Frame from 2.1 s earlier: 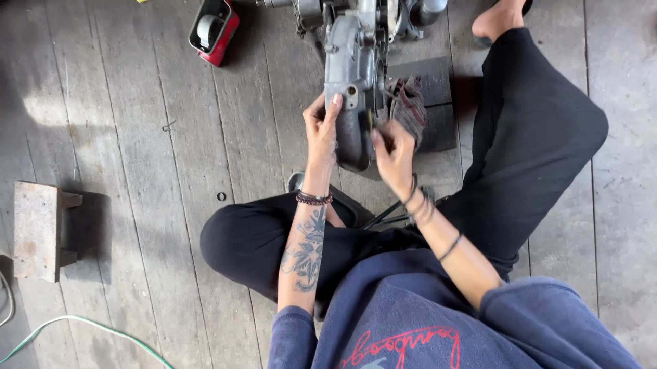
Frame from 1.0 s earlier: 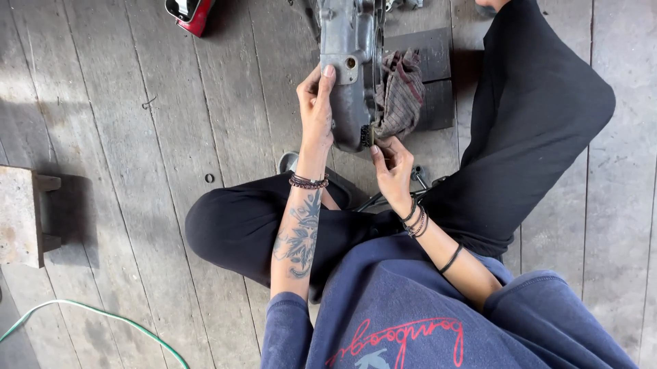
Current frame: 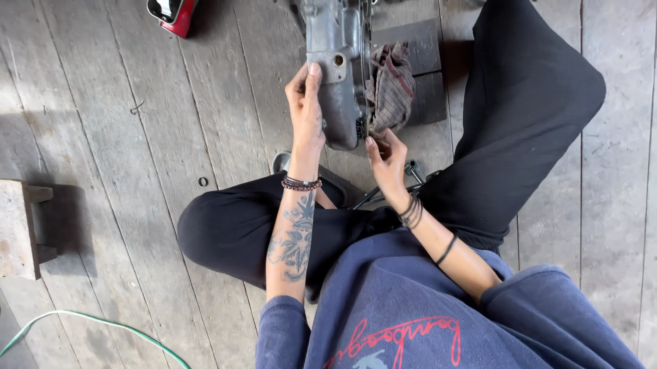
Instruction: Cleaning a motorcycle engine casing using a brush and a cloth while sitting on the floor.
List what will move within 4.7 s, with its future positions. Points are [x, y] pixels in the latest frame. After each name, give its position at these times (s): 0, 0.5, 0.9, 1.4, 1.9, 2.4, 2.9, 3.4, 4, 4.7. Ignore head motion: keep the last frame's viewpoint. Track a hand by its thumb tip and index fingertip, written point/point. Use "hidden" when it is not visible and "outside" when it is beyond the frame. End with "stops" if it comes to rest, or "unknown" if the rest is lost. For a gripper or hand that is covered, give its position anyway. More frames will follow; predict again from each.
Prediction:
yellow-handled brush: [371, 140] [369, 144] [370, 146] [371, 144] [368, 134] [372, 131] [370, 128] [365, 126] [376, 123] [380, 128]
left hand: [315, 71]/[320, 58] [318, 72]/[317, 58] [320, 70]/[327, 58] [318, 71]/[320, 54] [318, 68]/[322, 54] [319, 70]/[336, 73] [319, 72]/[332, 65] [320, 71]/[336, 69] [306, 74]/[307, 65] [317, 74]/[327, 63]
right hand: [367, 139]/[370, 146] [367, 147]/[371, 154] [366, 148]/[369, 151] [368, 149]/[371, 150] [364, 136]/[368, 144] [368, 134]/[372, 139] [367, 132]/[370, 136] [360, 133]/[365, 138] [372, 129]/[375, 126] [359, 130]/[371, 135]

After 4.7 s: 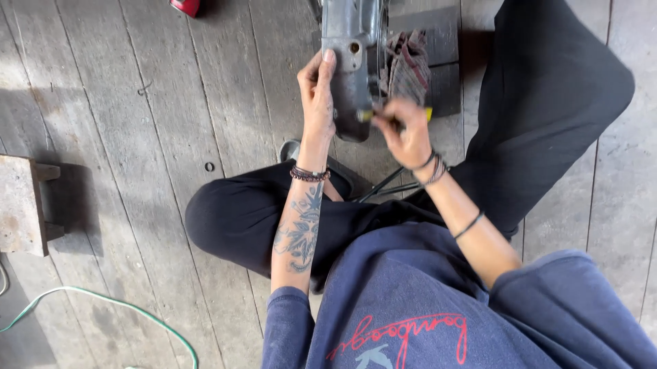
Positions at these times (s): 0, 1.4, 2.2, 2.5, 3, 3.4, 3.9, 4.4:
yellow-handled brush: [392, 117] [389, 145] [419, 132] [417, 131] [417, 129] [418, 124] [421, 115] [420, 89]
grey metal engine casing: [352, 48] [361, 47] [363, 47] [359, 45] [366, 45] [367, 38] stops
left hand: [329, 58]/[340, 47] [344, 57]/[362, 61] [349, 48]/[368, 39] [345, 48]/[368, 47] [352, 46]/[372, 57] [352, 43]/[373, 37] [354, 43]/[372, 34] [349, 43]/[367, 34]
right hand: [370, 119]/[383, 124] [382, 148]/[385, 144] [391, 134]/[388, 137] [391, 137]/[384, 135] [383, 126]/[392, 136] [382, 124]/[391, 131] [382, 121]/[398, 130] [385, 127]/[389, 122]

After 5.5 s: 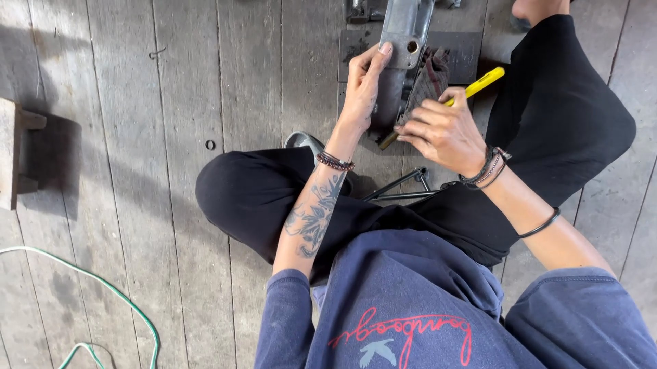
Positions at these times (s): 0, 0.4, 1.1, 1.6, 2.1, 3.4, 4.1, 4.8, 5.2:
yellow-handled brush: [441, 108] [456, 105] [469, 85] [461, 81] [452, 90] [448, 144] [456, 143] [422, 161] [425, 167]
grey metal engine casing: [402, 48] [404, 49] [404, 49] [406, 47] [406, 47] [416, 48] [420, 49] [418, 47] [420, 52]
left hand: [388, 48]/[402, 63] [388, 50]/[404, 46] [388, 50]/[405, 57] [389, 49]/[406, 51] [388, 51]/[404, 62] [408, 52]/[421, 60] [411, 53]/[414, 48] [407, 47]/[421, 48] [417, 51]/[432, 56]
right hand: [402, 135]/[401, 129] [408, 120]/[413, 117] [413, 107]/[421, 105] [407, 110]/[411, 106] [407, 119]/[407, 114] [409, 141]/[415, 143] [414, 128]/[420, 139] [390, 148]/[398, 152] [396, 155]/[413, 163]

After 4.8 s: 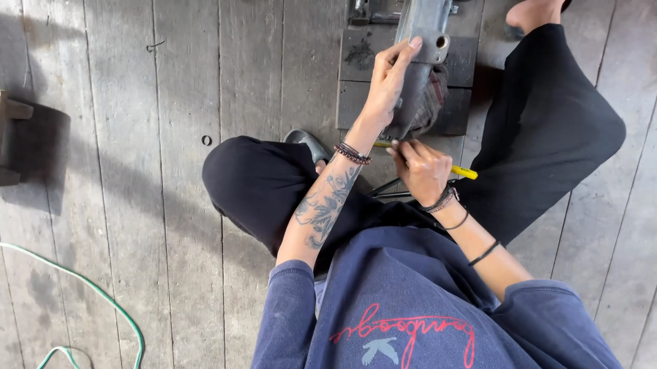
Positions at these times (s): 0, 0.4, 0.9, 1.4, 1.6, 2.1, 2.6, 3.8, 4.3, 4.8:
yellow-handled brush: [425, 159] [427, 165] [438, 163] [436, 164] [436, 163] [437, 160] [434, 160] [431, 160] [435, 159] [429, 161]
left hand: [416, 45]/[427, 48] [426, 49]/[438, 56] [428, 55]/[438, 52] [430, 51]/[443, 52] [426, 48]/[438, 62] [426, 51]/[438, 63] [420, 48]/[431, 44] [426, 48]/[428, 69] [423, 53]/[434, 54] [422, 56]/[429, 45]
right hand: [394, 145]/[402, 149] [398, 152]/[415, 161] [411, 151]/[422, 155] [414, 159]/[420, 162] [414, 156]/[420, 160] [411, 154]/[416, 159] [410, 153]/[414, 158] [406, 153]/[413, 158] [410, 152]/[418, 160] [404, 153]/[410, 158]

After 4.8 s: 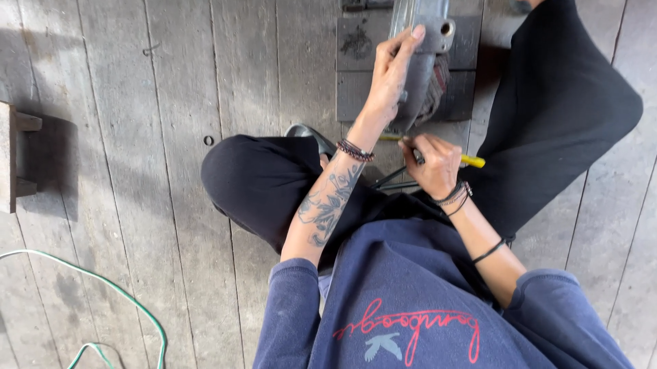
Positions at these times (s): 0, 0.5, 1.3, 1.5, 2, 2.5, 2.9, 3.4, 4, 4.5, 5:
yellow-handled brush: [431, 149] [437, 148] [444, 148] [424, 142] [437, 144] [469, 117] [431, 110] [439, 105] [437, 106] [438, 117] [454, 113]
grey metal engine casing: [424, 36] [422, 33] [420, 33] [422, 29] [417, 30] [400, 31] [400, 26] [394, 25] [396, 27] [396, 26] [403, 28]
left hand: [419, 39]/[427, 26] [415, 35]/[422, 22] [414, 34]/[426, 25] [415, 31]/[420, 17] [410, 31]/[415, 17] [385, 31]/[393, 18] [383, 28]/[382, 16] [376, 30]/[376, 20] [375, 31]/[373, 24] [378, 30]/[375, 20] [386, 33]/[384, 25]
right hand: [405, 142]/[411, 146] [410, 141]/[419, 147] [418, 139]/[425, 148] [392, 135]/[399, 140] [408, 135]/[415, 143] [436, 118]/[446, 120] [407, 127]/[412, 123] [406, 124]/[419, 122] [406, 126]/[419, 122] [405, 130]/[414, 128] [419, 124]/[433, 123]

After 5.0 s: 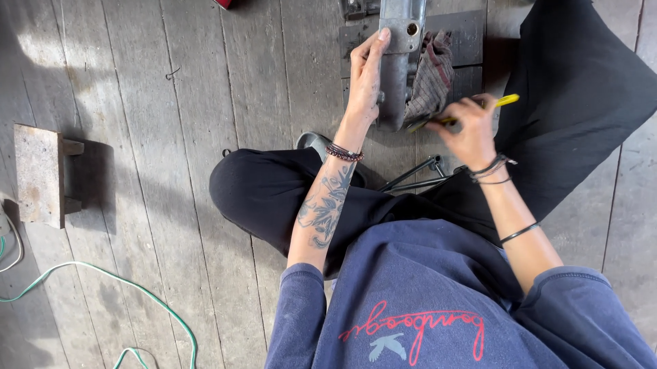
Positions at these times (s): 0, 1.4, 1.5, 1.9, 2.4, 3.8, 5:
yellow-handled brush: [462, 113] [424, 149] [420, 149] [459, 151] [448, 136] [448, 102] [440, 138]
left hand: [383, 42]/[383, 35] [388, 36]/[400, 21] [390, 36]/[399, 19] [397, 35]/[411, 22] [387, 37]/[395, 24] [392, 42]/[398, 29] [392, 42]/[396, 35]
right hand: [427, 127]/[441, 125] [396, 140]/[407, 143] [391, 139]/[402, 142] [432, 136]/[444, 141] [415, 136]/[425, 138] [412, 124]/[429, 118] [408, 129]/[423, 134]

